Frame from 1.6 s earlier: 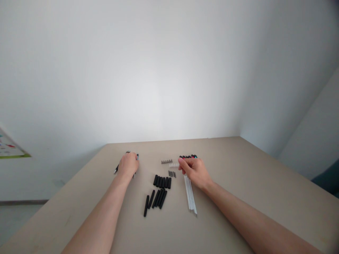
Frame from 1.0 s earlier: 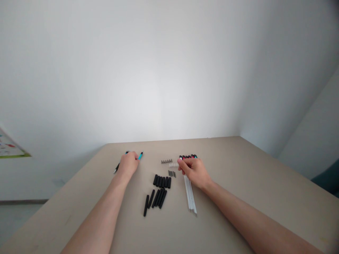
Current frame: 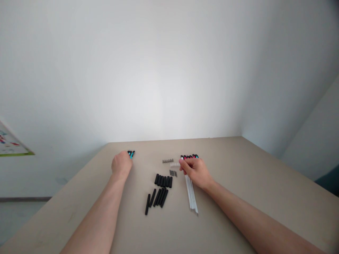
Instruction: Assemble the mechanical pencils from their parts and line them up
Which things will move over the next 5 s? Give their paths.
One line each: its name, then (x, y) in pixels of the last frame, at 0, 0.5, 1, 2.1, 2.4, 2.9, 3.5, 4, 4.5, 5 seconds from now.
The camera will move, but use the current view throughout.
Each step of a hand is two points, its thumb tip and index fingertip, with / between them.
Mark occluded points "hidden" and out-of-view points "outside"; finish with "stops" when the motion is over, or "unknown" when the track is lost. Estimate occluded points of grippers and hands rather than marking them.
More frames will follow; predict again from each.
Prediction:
teal pencil with black grip: (132, 156) (132, 155) (131, 154) (132, 156) (131, 156) (131, 156) (127, 162) stops
teal pencil barrel: (197, 157) (197, 157) (197, 157) (197, 157) (197, 157) (197, 157) (197, 157) (197, 158) (198, 160) (193, 151)
left hand: (127, 160)/(129, 159) (127, 160)/(128, 159) (127, 160)/(128, 158) (128, 158)/(126, 159) (127, 159)/(125, 159) (127, 158)/(125, 157) (127, 160)/(127, 158) (131, 153)/(131, 151) (163, 157)/(162, 162) (166, 159)/(171, 153)
right hand: (180, 160)/(181, 172) (180, 160)/(181, 173) (181, 160)/(181, 173) (180, 161)/(181, 173) (180, 161)/(181, 173) (180, 161)/(182, 173) (182, 160)/(182, 172) (196, 150)/(195, 159) (201, 159)/(199, 157) (194, 155)/(193, 152)

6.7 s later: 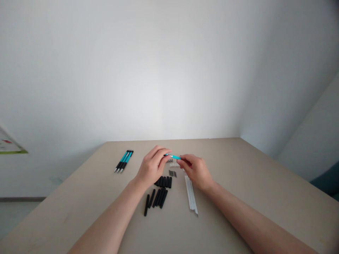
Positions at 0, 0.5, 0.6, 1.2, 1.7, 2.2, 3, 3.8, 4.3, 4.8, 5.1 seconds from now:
teal pencil barrel: (173, 157) (166, 152) (166, 152) (166, 152) (167, 154) (171, 158) (173, 161) (167, 155) (167, 154) stops
bunch of white refill tubes: (191, 195) (191, 195) (191, 195) (191, 195) (191, 195) (191, 195) (191, 195) (191, 195) (191, 195) (184, 194) (182, 194)
left hand: (168, 158)/(173, 153) (165, 156)/(168, 152) (165, 156)/(168, 152) (167, 157)/(168, 153) (166, 158)/(168, 155) (167, 161)/(171, 160) (172, 165)/(175, 164) (167, 160)/(169, 158) (166, 160)/(168, 157) (165, 159)/(168, 153) (164, 158)/(167, 153)
right hand: (178, 161)/(179, 166) (182, 162)/(180, 161) (181, 162)/(179, 162) (180, 163)/(179, 166) (181, 161)/(180, 164) (179, 159)/(179, 161) (178, 160)/(178, 159) (189, 172)/(184, 174) (198, 182)/(192, 185) (200, 188)/(195, 190) (201, 190)/(197, 192)

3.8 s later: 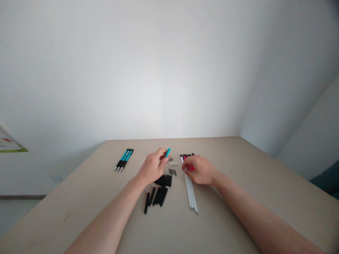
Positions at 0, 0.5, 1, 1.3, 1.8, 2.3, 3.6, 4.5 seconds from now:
bunch of white refill tubes: (191, 193) (191, 193) (184, 192) (182, 192) (181, 195) (188, 196) stops
right hand: (189, 171)/(184, 172) (198, 180)/(192, 183) (200, 186)/(195, 188) (201, 188)/(197, 190) (197, 193)/(180, 195) (196, 190)/(186, 197) (198, 189)/(191, 193) (199, 190)/(192, 194)

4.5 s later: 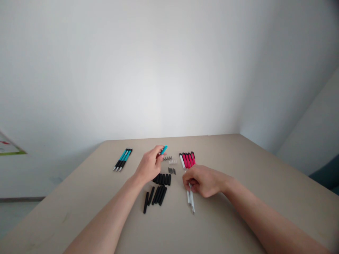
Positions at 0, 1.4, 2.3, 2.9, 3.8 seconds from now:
teal pencil barrel: (164, 150) (167, 153) (171, 159) (155, 148) hidden
white refill tube: (192, 198) (185, 153) (182, 156) (155, 138) (156, 139)
left hand: (162, 156)/(166, 151) (164, 158)/(170, 154) (168, 162)/(176, 160) (157, 151)/(158, 143) (155, 144)/(156, 151)
right hand: (199, 189)/(191, 193) (191, 157)/(184, 155) (182, 157)/(179, 157) (176, 173)/(170, 172) (178, 168)/(173, 166)

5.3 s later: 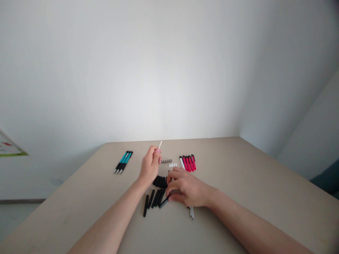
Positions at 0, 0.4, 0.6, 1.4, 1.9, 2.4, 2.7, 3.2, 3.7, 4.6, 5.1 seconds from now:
white refill tube: (159, 146) (161, 146) (161, 146) (163, 148) (165, 149) (173, 156) (174, 158) (175, 159) (175, 162) (172, 156) (173, 156)
black lower barrel tube: (165, 202) (170, 178) (177, 164) (172, 188) (172, 188) (172, 188) (172, 188) (172, 188) (172, 188) (171, 188) (172, 185)
small metal spring: hidden hidden (175, 174) (175, 174) (175, 173) (180, 159) (182, 155) (181, 156) (179, 161) (176, 154) (176, 154)
right hand: (169, 200)/(168, 198) (177, 177)/(173, 177) (183, 167)/(174, 162) (180, 175)/(175, 170) (176, 175)/(176, 173) (182, 160)/(181, 159) (185, 154)/(184, 155) (184, 154)/(184, 156) (179, 160)/(180, 162) (175, 199)/(173, 182) (175, 194)/(173, 181)

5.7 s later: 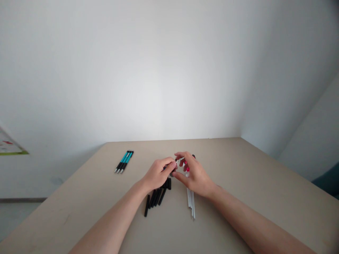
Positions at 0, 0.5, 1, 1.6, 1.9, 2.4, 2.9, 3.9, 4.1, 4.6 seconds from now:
black lower barrel tube: (176, 166) (181, 162) (188, 155) (178, 161) (177, 162) (177, 163) (178, 162) (178, 163) (178, 163) (176, 166)
left hand: (176, 163)/(175, 172) (176, 163)/(175, 174) (173, 162)/(171, 173) (173, 166)/(171, 173) (173, 170)/(175, 168) (176, 171)/(174, 168) (175, 166)/(173, 173) stops
right hand: (177, 172)/(175, 159) (182, 161)/(179, 165) (196, 152)/(193, 154) (186, 158)/(182, 160) (185, 162)/(181, 160) (184, 162)/(180, 161) (184, 163)/(179, 162) (181, 163)/(182, 166) (181, 163)/(181, 165) (180, 164)/(180, 167)

